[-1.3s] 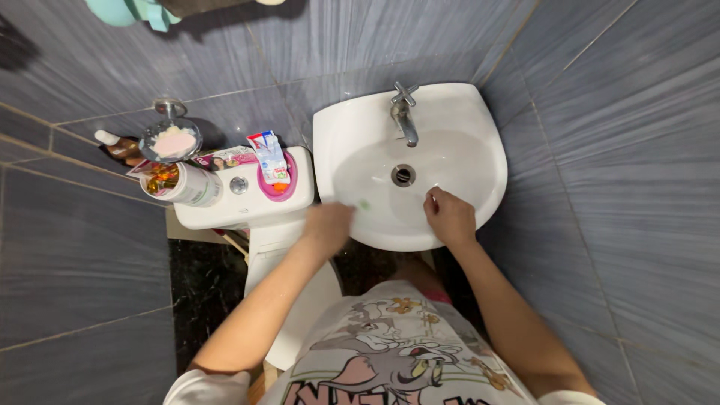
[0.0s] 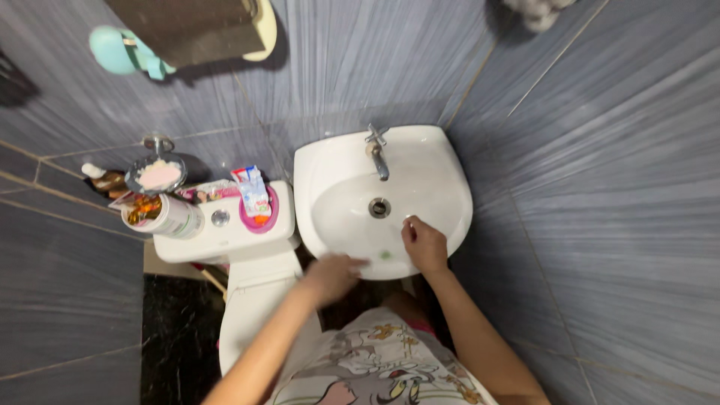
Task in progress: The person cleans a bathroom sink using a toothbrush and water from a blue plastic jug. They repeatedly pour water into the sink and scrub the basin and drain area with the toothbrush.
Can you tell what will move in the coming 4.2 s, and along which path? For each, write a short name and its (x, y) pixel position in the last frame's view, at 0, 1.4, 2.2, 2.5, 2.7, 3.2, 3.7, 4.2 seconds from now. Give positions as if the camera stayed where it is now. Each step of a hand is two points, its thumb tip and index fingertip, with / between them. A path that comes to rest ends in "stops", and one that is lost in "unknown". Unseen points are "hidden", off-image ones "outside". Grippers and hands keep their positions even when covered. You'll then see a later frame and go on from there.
green-headed toothbrush: (370, 260) (332, 239) (324, 255) (351, 267) (324, 256) (347, 265) (306, 240) (393, 281)
left hand: (354, 277)/(366, 264) (324, 253)/(332, 245) (313, 266)/(322, 258) (336, 278)/(347, 267) (317, 269)/(318, 267) (336, 275)/(338, 269) (297, 259)/(304, 248) (373, 293)/(383, 282)

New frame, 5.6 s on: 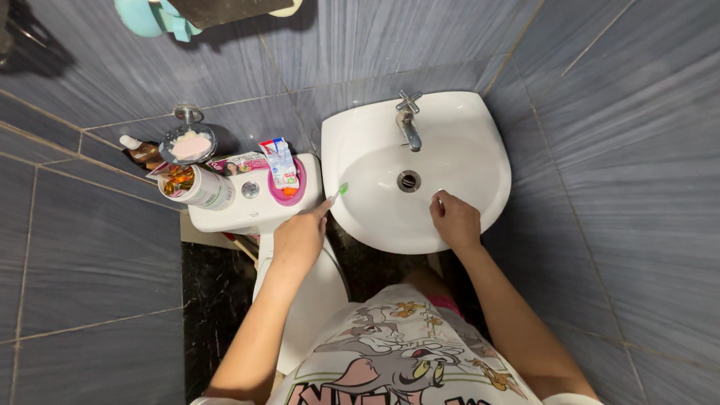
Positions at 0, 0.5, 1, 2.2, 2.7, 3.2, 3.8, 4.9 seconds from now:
green-headed toothbrush: (333, 198) (379, 235) (366, 231) (374, 234) (395, 238) (334, 198) (372, 231) (364, 218)
left hand: (322, 223)/(329, 205) (365, 252)/(373, 235) (354, 245)/(363, 228) (365, 247)/(373, 233) (384, 256)/(392, 241) (319, 222)/(329, 206) (358, 244)/(370, 230) (347, 236)/(357, 222)

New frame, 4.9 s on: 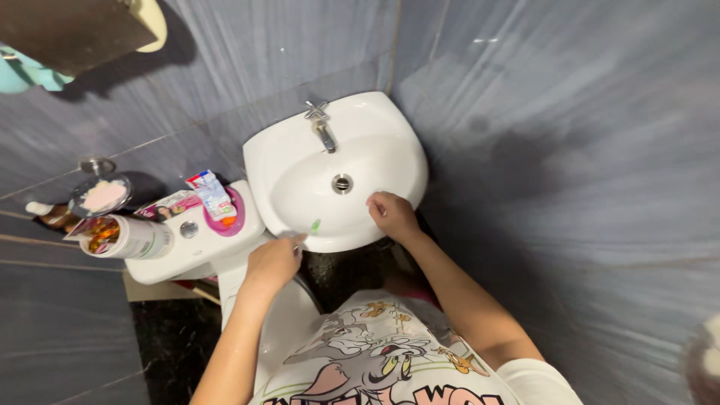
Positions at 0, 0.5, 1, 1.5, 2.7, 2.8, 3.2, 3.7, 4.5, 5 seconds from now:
green-headed toothbrush: (307, 234) (323, 235) (326, 253) (316, 247) (316, 246) (301, 246) (331, 244) (329, 249) (300, 249) (338, 247)
left hand: (293, 254)/(302, 240) (316, 254)/(320, 242) (317, 273)/(322, 254) (304, 264)/(303, 260) (312, 259)/(307, 257) (297, 260)/(297, 249) (322, 267)/(325, 252) (321, 272)/(325, 253) (295, 272)/(298, 251) (328, 274)/(334, 253)
right hand: (371, 207)/(370, 205) (374, 231)/(368, 221) (366, 252)/(360, 221) (361, 262)/(358, 225) (362, 263)/(352, 225) stops

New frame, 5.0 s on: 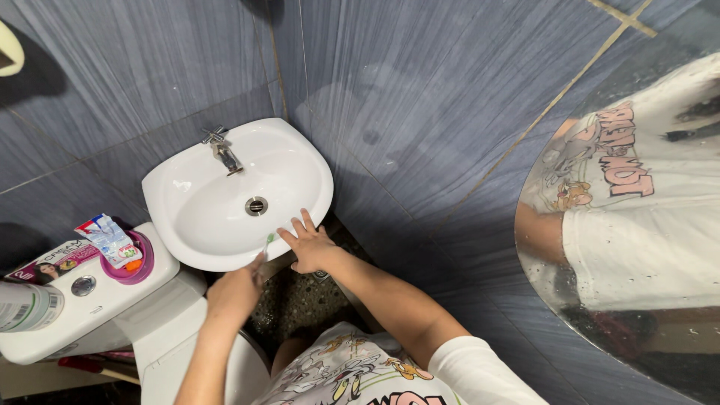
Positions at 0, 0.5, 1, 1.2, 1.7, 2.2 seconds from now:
green-headed toothbrush: (264, 250) (251, 254) (205, 256) (256, 250) (201, 258) (226, 255)
left hand: (258, 278)/(262, 258) (245, 281)/(248, 259) (204, 281)/(202, 260) (248, 273)/(255, 253) (192, 281)/(194, 261) (219, 271)/(225, 256)

